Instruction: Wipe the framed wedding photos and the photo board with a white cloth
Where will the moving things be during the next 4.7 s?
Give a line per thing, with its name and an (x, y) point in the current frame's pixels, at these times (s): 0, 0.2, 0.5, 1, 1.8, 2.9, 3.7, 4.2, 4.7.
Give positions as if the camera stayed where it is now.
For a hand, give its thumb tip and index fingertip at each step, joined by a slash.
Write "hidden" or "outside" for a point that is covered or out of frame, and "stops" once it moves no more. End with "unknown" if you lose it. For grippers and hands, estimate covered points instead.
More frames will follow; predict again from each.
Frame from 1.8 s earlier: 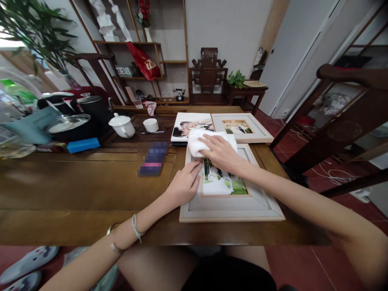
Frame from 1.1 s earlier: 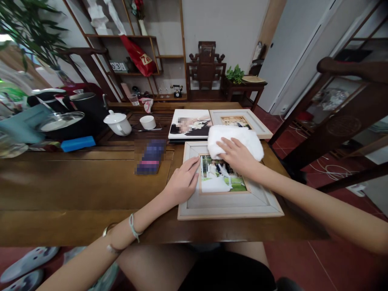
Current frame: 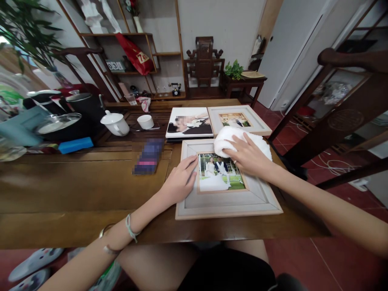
white cloth: (242, 145) (242, 158) (241, 203) (242, 145) (239, 158) (234, 156) (227, 205) (260, 162) (249, 171)
right hand: (237, 160)/(222, 153) (237, 173)/(219, 168) (243, 227)/(220, 227) (236, 159)/(220, 153) (232, 174)/(215, 167) (224, 174)/(209, 166) (196, 230)/(198, 221) (256, 177)/(240, 173) (242, 189)/(227, 187)

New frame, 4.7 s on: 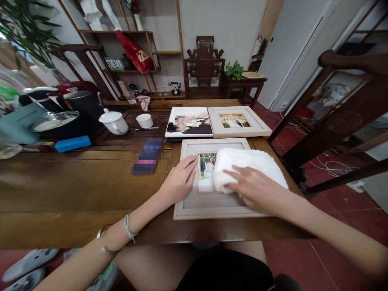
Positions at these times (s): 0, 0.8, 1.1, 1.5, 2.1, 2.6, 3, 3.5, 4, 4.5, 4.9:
white cloth: (249, 171) (237, 147) (235, 187) (239, 159) (232, 179) (241, 162) (228, 195) (252, 184) (210, 141) (233, 143) (251, 158)
right hand: (242, 190)/(226, 188) (233, 160)/(218, 155) (240, 206)/(217, 206) (235, 174)/(220, 170) (233, 198)/(211, 196) (234, 180)/(215, 173) (206, 221)/(195, 212) (229, 203)/(213, 194) (208, 153)/(195, 150) (227, 153)/(216, 154) (250, 173)/(233, 173)

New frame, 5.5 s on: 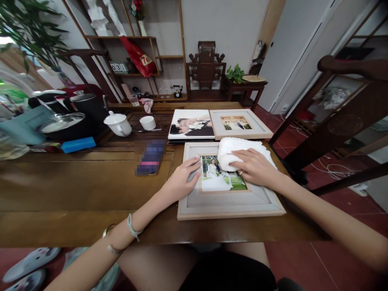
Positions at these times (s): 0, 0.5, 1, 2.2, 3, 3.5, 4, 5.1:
white cloth: (246, 156) (243, 183) (240, 140) (229, 156) (240, 154) (239, 194) (242, 184) (253, 179)
right hand: (242, 168)/(230, 166) (240, 205)/(226, 205) (235, 155)/(223, 150) (226, 169)/(213, 165) (235, 165)/(221, 166) (231, 219)/(216, 215) (218, 200)/(208, 192) (247, 200)/(227, 192)

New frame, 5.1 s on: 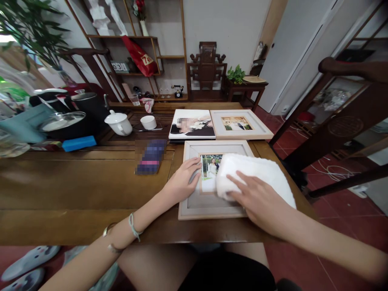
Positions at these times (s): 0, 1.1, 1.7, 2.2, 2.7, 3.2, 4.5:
white cloth: (253, 179) (235, 174) (239, 157) (232, 182) (244, 169) (213, 145) (244, 199)
right hand: (247, 200)/(227, 192) (234, 192)/(215, 191) (234, 171)/(217, 164) (222, 205)/(206, 198) (234, 183)/(218, 176) (203, 157)/(195, 155) (243, 218)/(224, 217)

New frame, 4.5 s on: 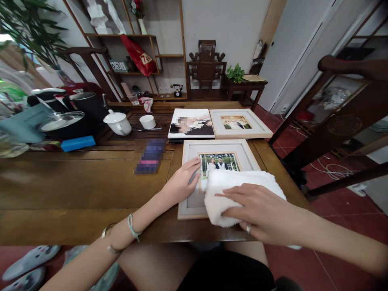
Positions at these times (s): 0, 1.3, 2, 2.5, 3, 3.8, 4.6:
white cloth: (244, 198) (234, 181) (237, 165) (235, 179) (239, 156) (240, 149) (223, 212)
right hand: (242, 217)/(223, 216) (237, 201)/(217, 199) (231, 181)/(217, 179) (233, 197)/(216, 194) (233, 172)/(216, 166) (235, 164)/(218, 158) (197, 234)/(194, 227)

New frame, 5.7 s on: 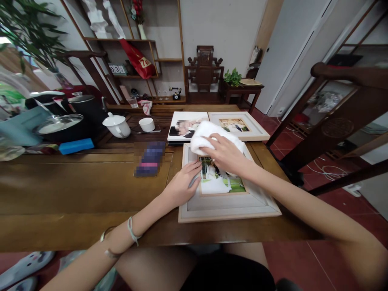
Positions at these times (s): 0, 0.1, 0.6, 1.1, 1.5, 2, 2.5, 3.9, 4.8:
white cloth: (218, 141) (209, 149) (233, 148) (245, 179) (241, 167) (238, 181) (231, 160) (243, 195) (224, 212)
right hand: (214, 155)/(202, 151) (202, 156)/(193, 155) (227, 156)/(215, 158) (241, 197)/(226, 197) (240, 183)/(223, 180) (237, 199)/(217, 197) (224, 177)/(208, 171) (241, 210)/(222, 211) (207, 239)/(197, 233)

